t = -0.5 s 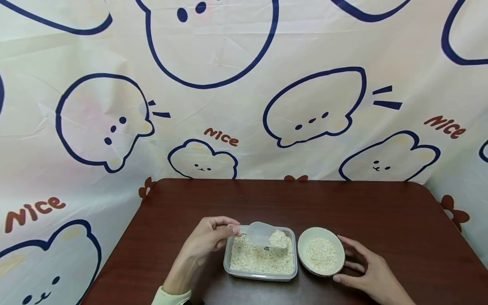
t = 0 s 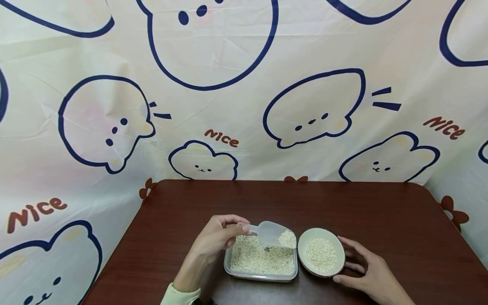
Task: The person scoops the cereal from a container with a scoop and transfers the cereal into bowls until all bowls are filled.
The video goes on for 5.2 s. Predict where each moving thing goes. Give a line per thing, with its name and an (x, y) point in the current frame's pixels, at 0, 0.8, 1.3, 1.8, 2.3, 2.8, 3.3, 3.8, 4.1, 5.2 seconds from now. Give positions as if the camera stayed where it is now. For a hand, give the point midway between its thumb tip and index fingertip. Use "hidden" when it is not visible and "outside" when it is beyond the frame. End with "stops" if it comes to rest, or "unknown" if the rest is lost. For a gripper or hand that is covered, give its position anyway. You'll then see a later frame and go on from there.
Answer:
translucent plastic scoop: (271, 235) (293, 233) (302, 234) (302, 237) (302, 235) (299, 233) (289, 228) (266, 226) (253, 228) (247, 245)
left hand: (244, 227) (268, 226) (277, 226) (282, 228) (283, 228) (278, 225) (263, 219) (240, 219) (228, 223) (226, 236)

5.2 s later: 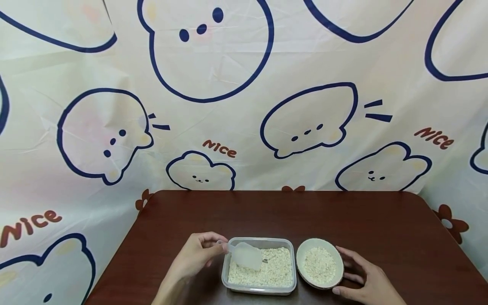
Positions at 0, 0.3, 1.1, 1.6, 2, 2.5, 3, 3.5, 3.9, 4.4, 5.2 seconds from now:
translucent plastic scoop: (245, 255) (250, 258) (262, 260) (264, 259) (265, 259) (265, 257) (263, 255) (259, 252) (260, 249) (274, 241) (297, 245)
left hand: (223, 246) (230, 250) (243, 255) (245, 254) (243, 253) (242, 252) (239, 251) (233, 247) (234, 243) (248, 236) (273, 238)

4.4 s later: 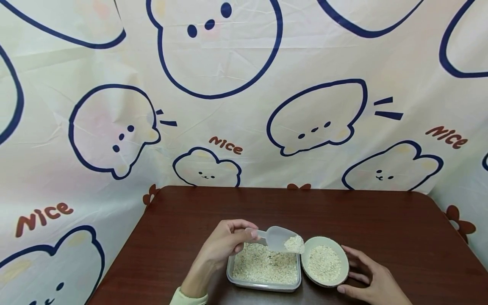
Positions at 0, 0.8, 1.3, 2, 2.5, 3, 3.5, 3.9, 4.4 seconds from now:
translucent plastic scoop: (279, 239) (302, 243) (307, 244) (307, 240) (300, 240) (283, 238) (261, 240) (250, 245) (246, 251)
left hand: (253, 233) (278, 236) (288, 235) (288, 232) (277, 229) (258, 228) (236, 233) (225, 236) (221, 241)

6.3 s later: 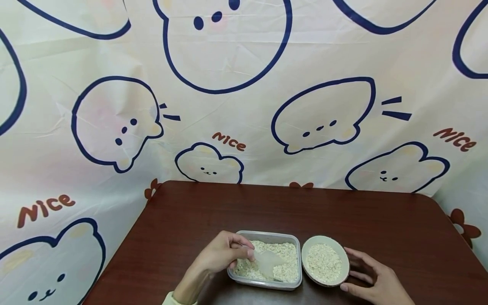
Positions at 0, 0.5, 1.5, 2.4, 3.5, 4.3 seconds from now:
translucent plastic scoop: (266, 263) (265, 257) (262, 246) (278, 236) (304, 240) (313, 243)
left hand: (249, 253) (243, 247) (236, 237) (251, 228) (281, 230) (296, 233)

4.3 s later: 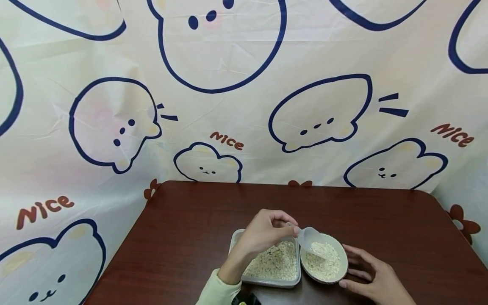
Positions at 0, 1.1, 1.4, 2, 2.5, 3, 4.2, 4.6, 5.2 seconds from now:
translucent plastic scoop: (310, 241) (301, 234) (295, 235) (277, 237) (263, 239) (257, 242) (240, 249) (253, 257) (266, 261)
left hand: (294, 231) (275, 223) (267, 225) (250, 228) (237, 231) (232, 234) (220, 236) (234, 247) (249, 251)

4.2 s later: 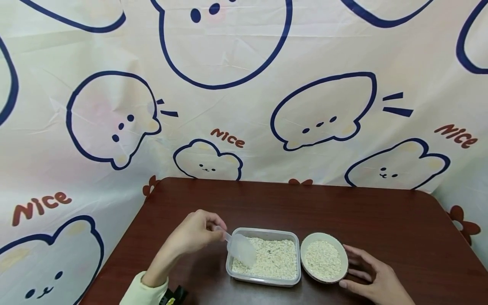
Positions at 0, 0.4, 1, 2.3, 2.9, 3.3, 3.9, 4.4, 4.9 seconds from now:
translucent plastic scoop: (240, 248) (253, 256) (266, 261) (265, 258) (261, 251) (260, 245) (263, 238) (274, 235) (294, 237)
left hand: (220, 235) (234, 246) (249, 250) (245, 247) (236, 239) (233, 234) (236, 227) (248, 224) (268, 223)

